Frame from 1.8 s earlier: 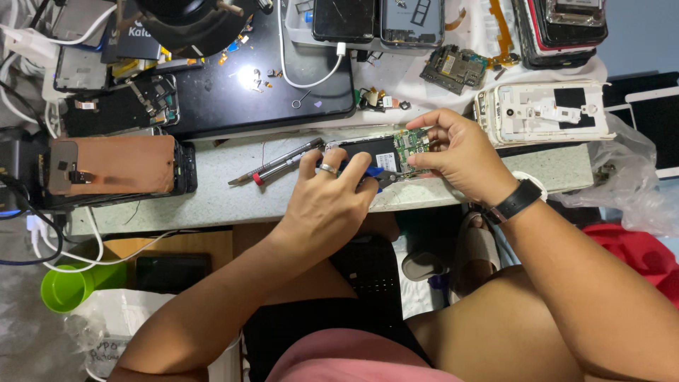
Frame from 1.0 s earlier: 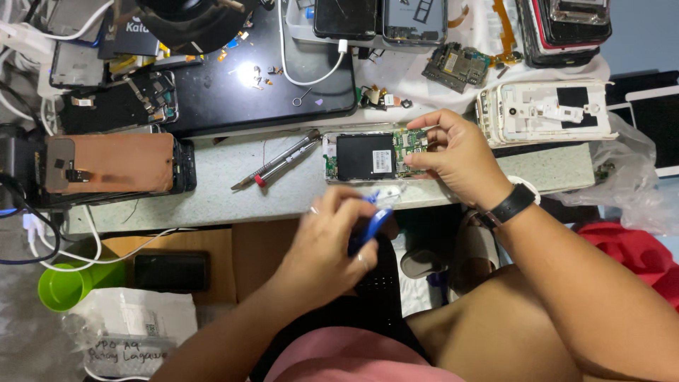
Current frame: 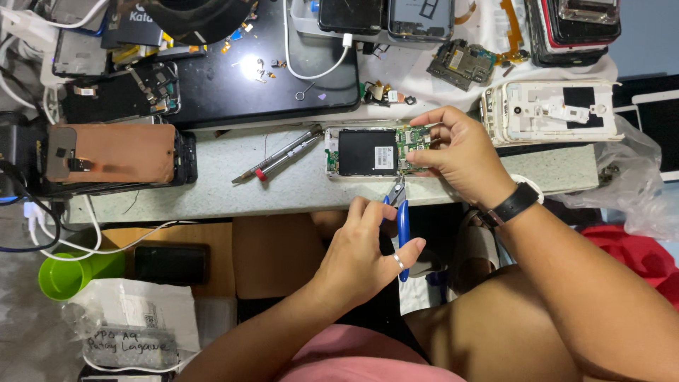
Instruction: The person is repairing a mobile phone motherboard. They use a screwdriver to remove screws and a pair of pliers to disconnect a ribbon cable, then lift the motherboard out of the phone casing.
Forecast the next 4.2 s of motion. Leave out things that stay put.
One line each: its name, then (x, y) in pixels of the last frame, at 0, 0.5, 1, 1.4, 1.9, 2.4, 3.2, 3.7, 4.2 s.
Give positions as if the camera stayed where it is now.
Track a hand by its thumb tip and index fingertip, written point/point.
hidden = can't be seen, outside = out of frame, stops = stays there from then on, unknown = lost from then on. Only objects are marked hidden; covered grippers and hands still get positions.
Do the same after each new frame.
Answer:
blue-handled cutting pliers: (398, 214) (399, 214) (352, 197) (346, 183) (368, 162) (369, 148) (372, 130) (375, 129) hidden
left hand: (420, 246)/(394, 214) (420, 243)/(393, 211) (349, 181)/(364, 189) (355, 216)/(350, 181) (354, 182)/(368, 157) (360, 168)/(377, 152) (348, 159)/(384, 148) (347, 159)/(385, 147) (366, 166)/(364, 166)

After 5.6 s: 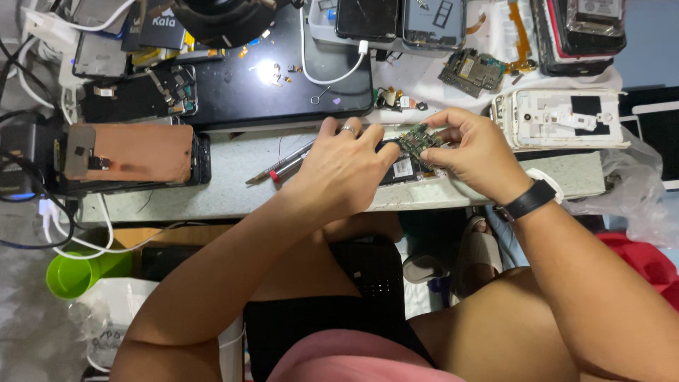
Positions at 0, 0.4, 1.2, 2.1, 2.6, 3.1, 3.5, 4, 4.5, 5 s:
blue-handled cutting pliers: hidden hidden (373, 183) (378, 176) (383, 181) (385, 181) (372, 186) (373, 176) (373, 166) (371, 173)
opened phone casing with black interior: (397, 167) (397, 167) (387, 152) stops
left hand: (367, 172)/(380, 159) (370, 168)/(383, 158) (405, 199)/(391, 169) (395, 201)/(384, 181) (397, 201)/(385, 180) (399, 203)/(386, 188) (407, 200)/(391, 181) (392, 199)/(386, 189) (377, 189)/(379, 165) (391, 196)/(386, 179)

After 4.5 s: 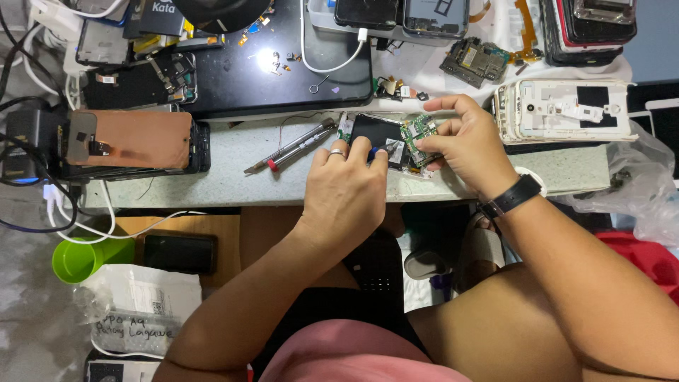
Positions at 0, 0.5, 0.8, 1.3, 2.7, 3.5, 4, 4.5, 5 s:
blue-handled cutting pliers: (372, 155) (370, 162) (375, 162) (382, 161) (388, 159) (387, 156) (381, 159) (285, 147) (269, 132)
green phone motherboard: (420, 138) (418, 137) (416, 137) (417, 137) (418, 141) (416, 144) (419, 143) (440, 127) (420, 138)
left hand: (375, 179)/(378, 155) (389, 186)/(385, 168) (381, 182)/(375, 174) (370, 184)/(366, 181) (382, 183)/(376, 181) (386, 175)/(377, 176) (386, 181)/(378, 182) (287, 168)/(283, 137) (292, 155)/(279, 138)
right hand: (419, 144)/(425, 110) (418, 143)/(423, 112) (417, 144)/(423, 111) (416, 142)/(417, 114) (414, 142)/(417, 114) (412, 145)/(412, 117) (417, 142)/(415, 116) (441, 127)/(435, 102) (421, 146)/(414, 114)

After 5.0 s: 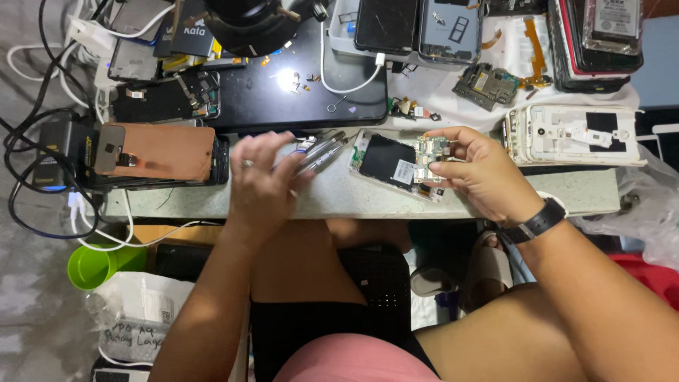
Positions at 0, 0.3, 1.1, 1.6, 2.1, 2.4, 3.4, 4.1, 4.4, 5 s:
blue-handled cutting pliers: (295, 152) (282, 168) stops
green phone motherboard: (433, 160) (438, 155) (416, 152) (402, 136) (402, 143) (395, 142) (393, 140) (382, 136) (377, 130) (379, 149)
opened phone casing with black interior: (395, 164) (404, 169) (408, 179) stops
tiny square camera module: hidden hidden hidden hidden hidden hidden hidden (400, 138) (408, 129) (315, 87)
left hand: (311, 172)/(300, 156) (306, 178)/(306, 165) (398, 156)/(401, 145) (386, 149)/(383, 131) (389, 154)/(391, 129) (383, 151)/(384, 127) (391, 152)/(393, 140) (379, 147)/(384, 135) (371, 143)/(377, 131) (375, 154)/(374, 146)
right hand: (434, 168)/(427, 137) (440, 163)/(434, 133) (434, 152)/(432, 110) (419, 142)/(413, 113) (415, 142)/(413, 119) (413, 147)/(414, 112) (411, 140)/(421, 110) (406, 139)/(411, 125) (420, 130)/(421, 117) (323, 84)/(315, 78)

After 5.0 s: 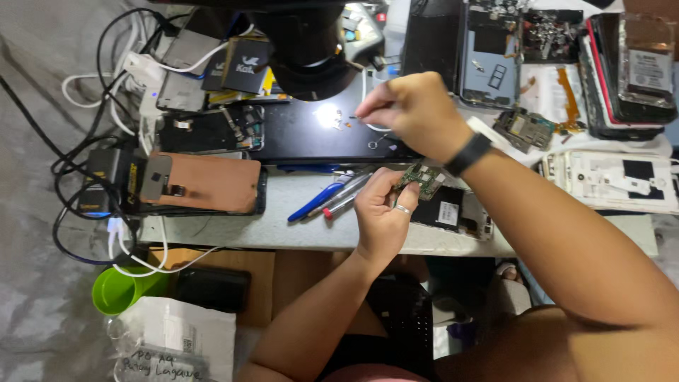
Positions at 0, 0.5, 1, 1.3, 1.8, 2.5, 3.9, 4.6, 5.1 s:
green phone motherboard: (421, 180) (419, 174) (434, 175) (431, 173) (431, 172) (440, 166) (443, 177) (443, 171) (441, 171)
left hand: (418, 185)/(417, 178) (412, 178)/(412, 159) (419, 183)/(417, 154) (419, 182)/(417, 154) (418, 180)/(413, 153) (418, 185)/(423, 172) (424, 191)/(427, 175) (418, 187)/(390, 157) (419, 188)/(390, 160)
right hand: (370, 117)/(362, 110) (447, 117)/(440, 125) (455, 178)/(449, 160) (456, 173)/(451, 164) (467, 164)/(451, 165) (445, 199)/(451, 169) (449, 189)/(447, 164) (446, 187)/(445, 161) (447, 187)/(445, 159)

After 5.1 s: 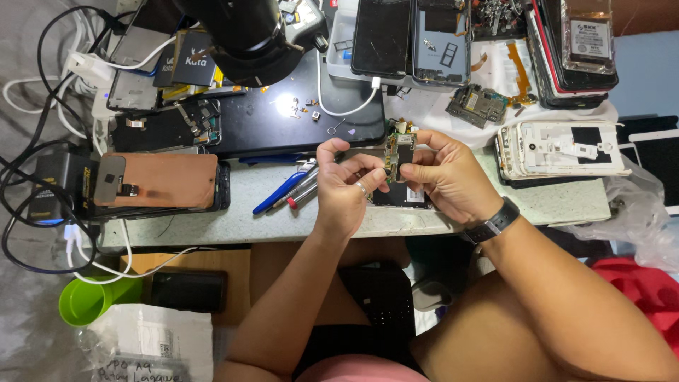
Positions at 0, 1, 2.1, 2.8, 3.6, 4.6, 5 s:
green phone motherboard: (399, 153) (405, 177) (406, 180) (420, 174) (415, 175) (420, 177) (422, 178)
left hand: (380, 171)/(350, 147) (384, 171)/(378, 157) (391, 166)/(390, 152) (401, 168)/(409, 155) (398, 165)/(400, 155) (404, 170)/(409, 156) (401, 168)/(407, 153)
right hand: (405, 168)/(402, 141) (424, 172)/(422, 170) (415, 169)/(419, 131) (417, 172)/(427, 125) (412, 173)/(420, 127) (417, 171)/(426, 133) (418, 173)/(425, 134)

